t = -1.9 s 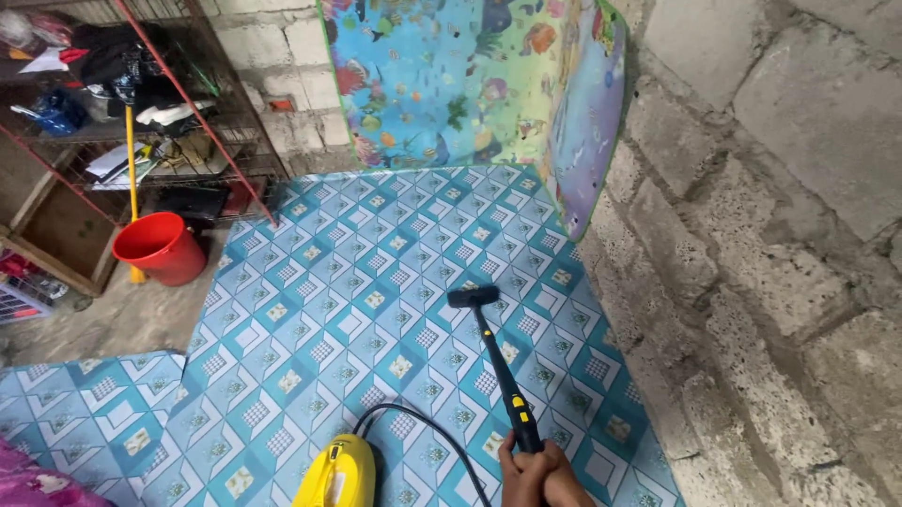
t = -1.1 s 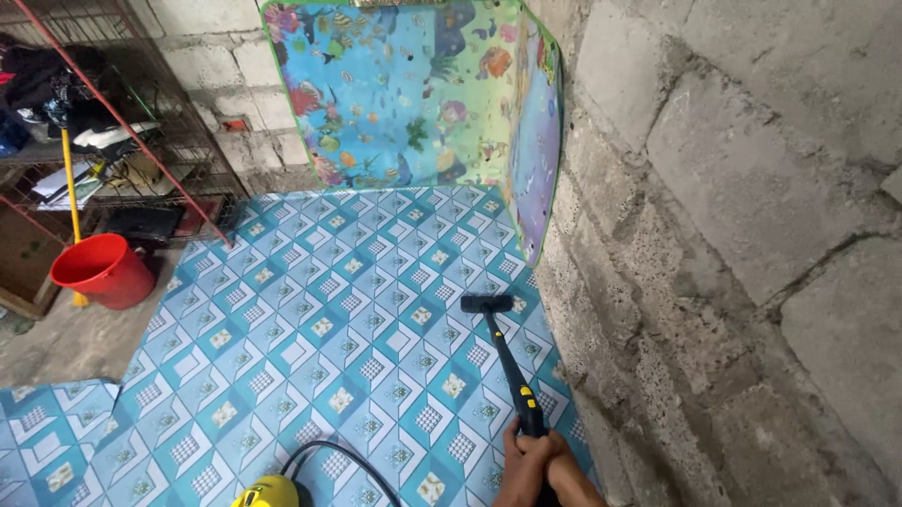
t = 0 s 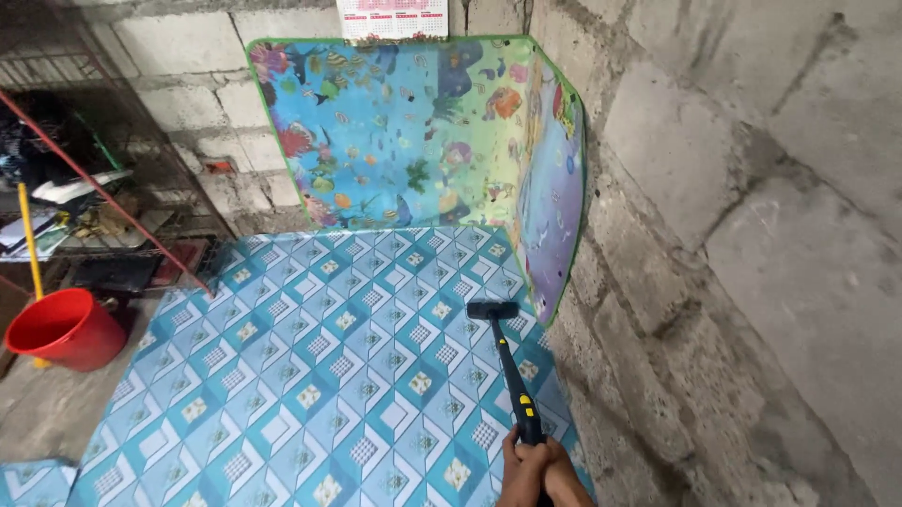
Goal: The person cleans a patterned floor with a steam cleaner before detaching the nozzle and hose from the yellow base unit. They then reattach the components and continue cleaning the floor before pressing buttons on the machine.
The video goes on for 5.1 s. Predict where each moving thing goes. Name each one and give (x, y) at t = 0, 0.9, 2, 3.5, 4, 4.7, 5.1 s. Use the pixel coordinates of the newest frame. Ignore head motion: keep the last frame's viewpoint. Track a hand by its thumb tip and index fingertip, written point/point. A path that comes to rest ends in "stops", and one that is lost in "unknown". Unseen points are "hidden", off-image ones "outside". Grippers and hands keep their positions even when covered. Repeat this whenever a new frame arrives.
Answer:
black steam cleaner wand with floor nozzle: (513, 380) (524, 266) (470, 270) (434, 221) (414, 229) (320, 288) (321, 292)
left hand: (545, 447)/(519, 427) (551, 294)/(529, 294) (495, 291)/(476, 294) (445, 225)/(443, 251) (422, 239)/(422, 266) (323, 311)/(326, 340) (321, 318)/(327, 348)
right hand: (520, 449)/(522, 447) (527, 311)/(532, 318) (478, 315)/(480, 325) (435, 264)/(439, 274) (412, 269)/(418, 278) (316, 335)/(325, 345) (320, 343)/(329, 350)

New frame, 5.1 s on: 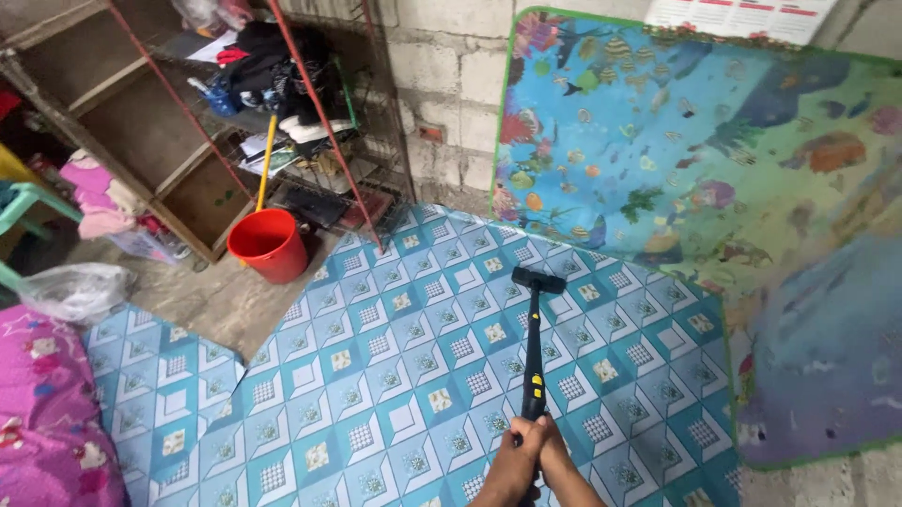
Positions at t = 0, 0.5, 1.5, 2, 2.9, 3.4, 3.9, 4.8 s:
black steam cleaner wand with floor nozzle: (534, 362) (565, 397) outside outside (635, 468) (656, 375) (641, 365) (606, 440)
left hand: (542, 419)/(524, 440) (597, 476)/(567, 483) outside outside outside (678, 443)/(628, 441) (638, 469)/(633, 441) outside
right hand: (514, 423)/(520, 434) (554, 462)/(558, 474) outside outside outside (647, 436)/(651, 447) (637, 427)/(638, 432) outside

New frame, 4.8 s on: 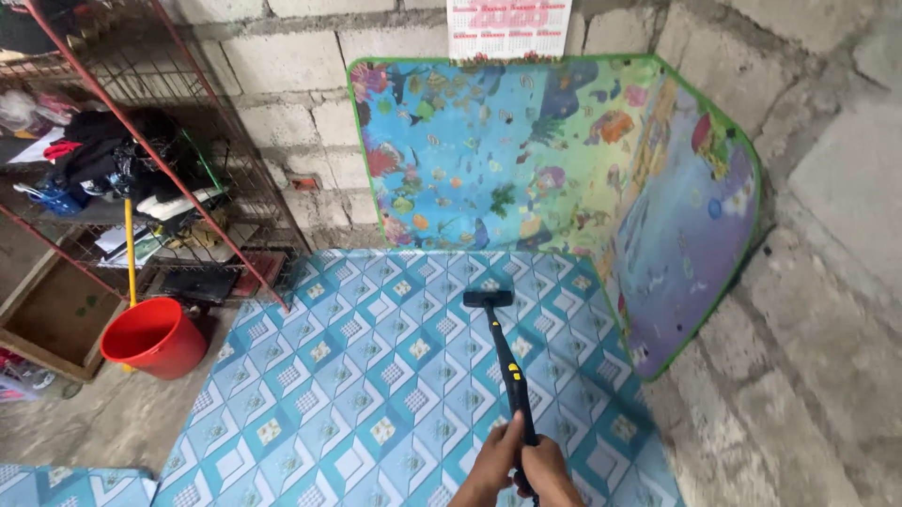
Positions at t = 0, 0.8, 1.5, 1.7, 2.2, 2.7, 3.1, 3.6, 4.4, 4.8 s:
black steam cleaner wand with floor nozzle: (510, 369) (469, 397) (474, 297) (475, 299) (464, 314) (439, 404) (388, 466) (352, 426) (362, 326) (353, 310)
left hand: (518, 420)/(516, 431) (494, 467)/(488, 455) (490, 343)/(477, 335) (490, 346)/(471, 340) (478, 361)/(476, 369) (453, 451)/(455, 456) outside (364, 476)/(371, 475) (357, 353)/(356, 365) (351, 346)/(346, 357)
right hand: (519, 437)/(516, 454) (478, 482)/(468, 487) (476, 356)/(471, 368) (477, 355)/(469, 363) (465, 381)/(458, 391) (441, 477)/(433, 488) outside (349, 501)/outside (357, 373)/(357, 384) (340, 357)/(342, 370)

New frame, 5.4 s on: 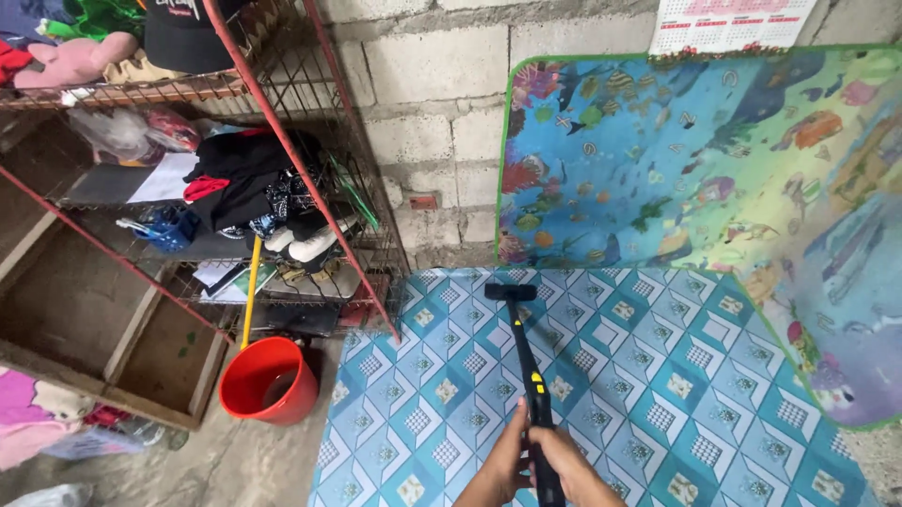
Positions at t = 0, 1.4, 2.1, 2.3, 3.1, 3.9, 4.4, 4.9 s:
black steam cleaner wand with floor nozzle: (531, 372) (515, 405) (415, 344) (405, 336) (402, 352) (405, 468) (378, 497) (282, 505)
left hand: (519, 402)/(544, 423) (541, 436)/(538, 460) (429, 374)/(427, 386) (414, 367)/(415, 371) (409, 386)/(412, 387) (423, 496)/outside outside outside
right hand: (530, 428)/(525, 442) (520, 460)/(517, 485) (408, 394)/(407, 408) (394, 387)/(395, 397) (390, 406)/(389, 416) outside outside outside

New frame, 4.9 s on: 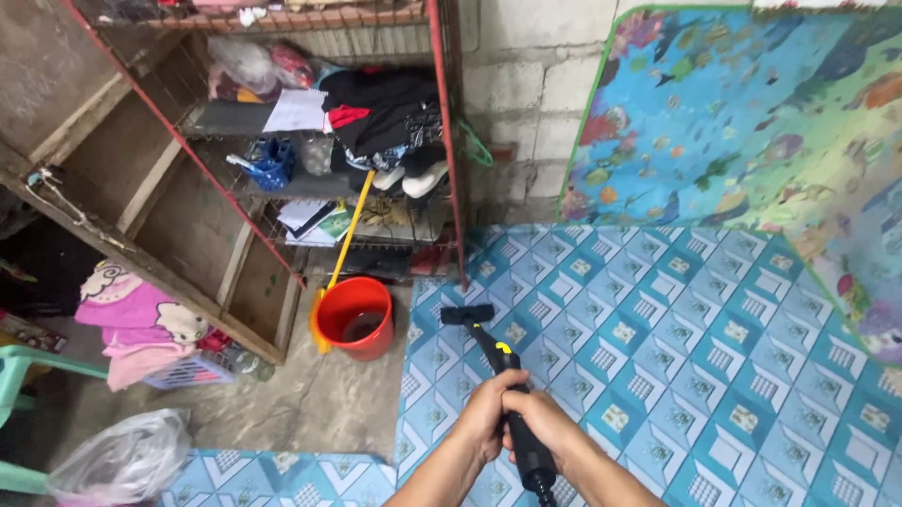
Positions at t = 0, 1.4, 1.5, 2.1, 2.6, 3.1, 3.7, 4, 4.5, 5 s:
black steam cleaner wand with floor nozzle: (502, 353) (465, 365) (476, 370) outside outside outside outside outside outside outside
left hand: (522, 372)/(523, 396) (493, 401)/(488, 403) (506, 408)/(501, 409) outside outside outside outside outside outside outside
right hand: (500, 398)/(500, 422) (466, 423)/(468, 437) (477, 429)/(480, 443) outside outside outside outside outside outside outside

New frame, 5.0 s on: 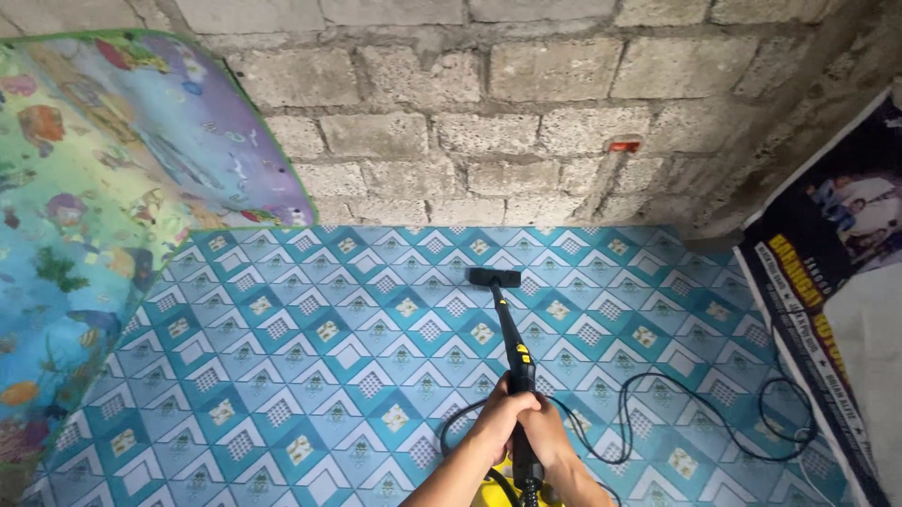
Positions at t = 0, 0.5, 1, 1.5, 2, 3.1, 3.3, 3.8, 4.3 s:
black steam cleaner wand with floor nozzle: (517, 351) (560, 346) (554, 336) (552, 327) (637, 352) (830, 345) (849, 325) outside outside
left hand: (534, 401)/(531, 382) (583, 389)/(570, 372) (570, 376)/(565, 370) (571, 363)/(563, 359) (671, 387)/(659, 381) (886, 380)/(851, 370) outside/(864, 342) outside outside
right hand: (520, 412)/(514, 403) (566, 404)/(558, 398) (556, 396)/(549, 394) (555, 385)/(552, 390) (646, 407)/(638, 406) (838, 401)/(819, 398) (857, 374)/(834, 374) outside outside

